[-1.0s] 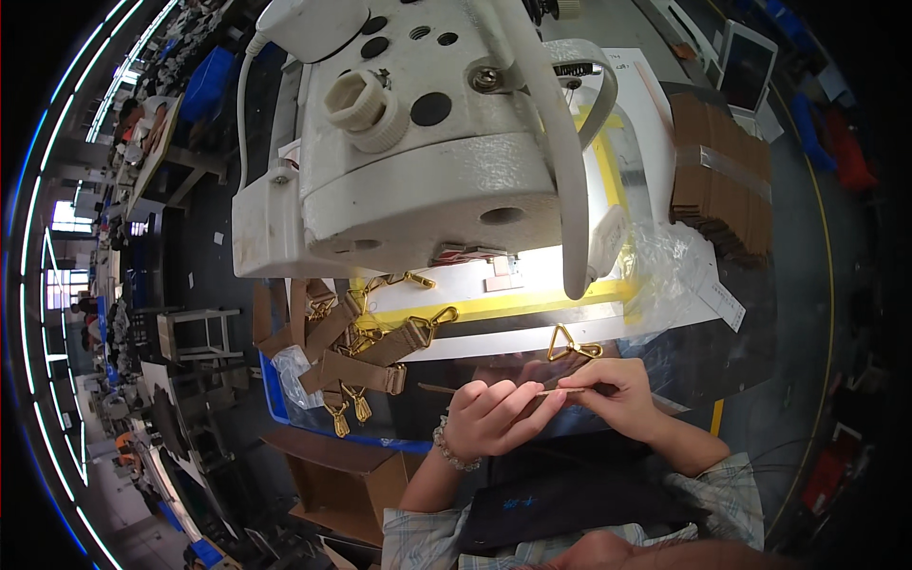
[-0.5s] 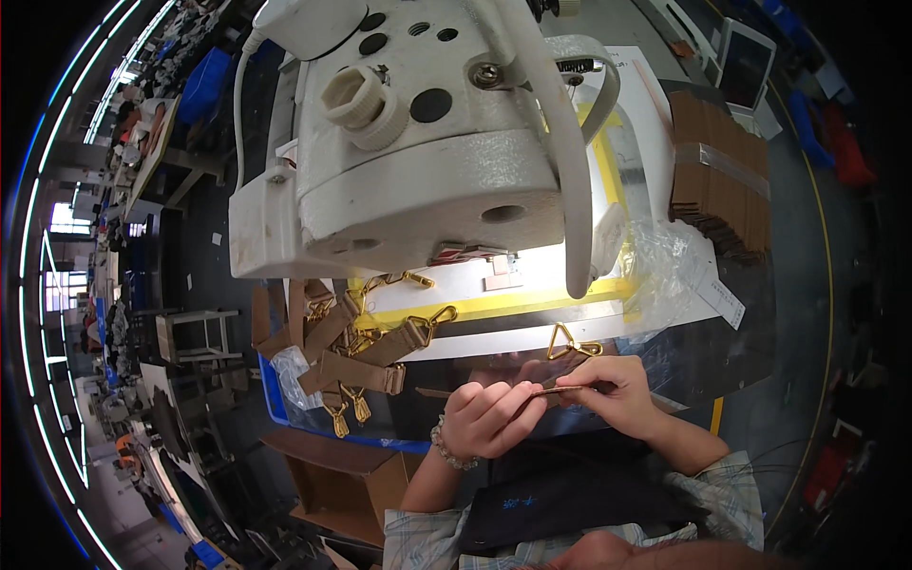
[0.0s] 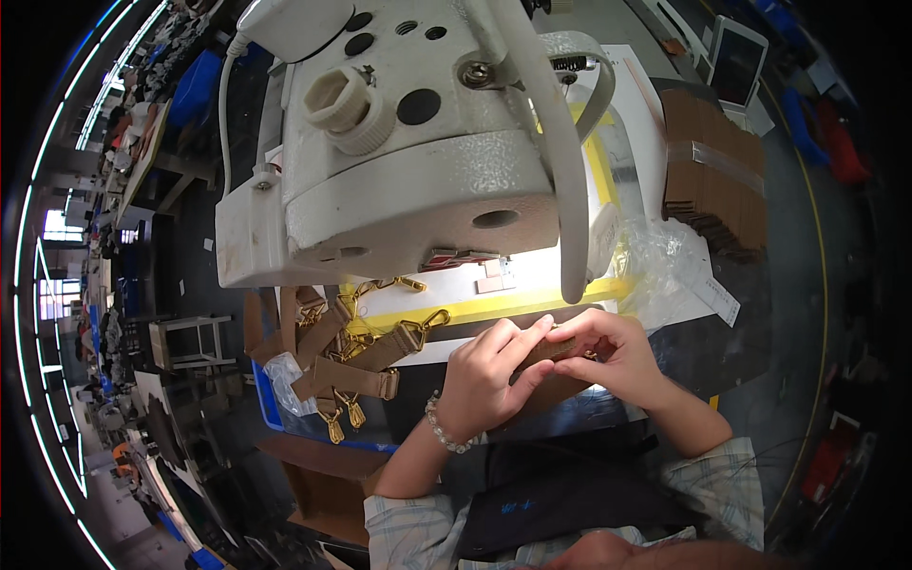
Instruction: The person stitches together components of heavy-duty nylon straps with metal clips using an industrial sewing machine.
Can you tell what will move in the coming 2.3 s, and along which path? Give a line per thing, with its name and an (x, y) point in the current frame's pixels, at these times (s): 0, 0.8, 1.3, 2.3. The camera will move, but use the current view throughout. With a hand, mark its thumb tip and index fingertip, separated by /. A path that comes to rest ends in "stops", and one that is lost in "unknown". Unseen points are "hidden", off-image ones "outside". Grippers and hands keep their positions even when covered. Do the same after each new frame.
brown nylon strap: (549, 388) (543, 392) (530, 401) (525, 402)
left hand: (549, 364)/(546, 319) (541, 353)/(535, 311) (525, 336)/(511, 310) (527, 340)/(511, 343)
right hand: (561, 369)/(550, 338) (579, 327)/(569, 316) (577, 355)/(588, 339) (552, 353)/(561, 342)

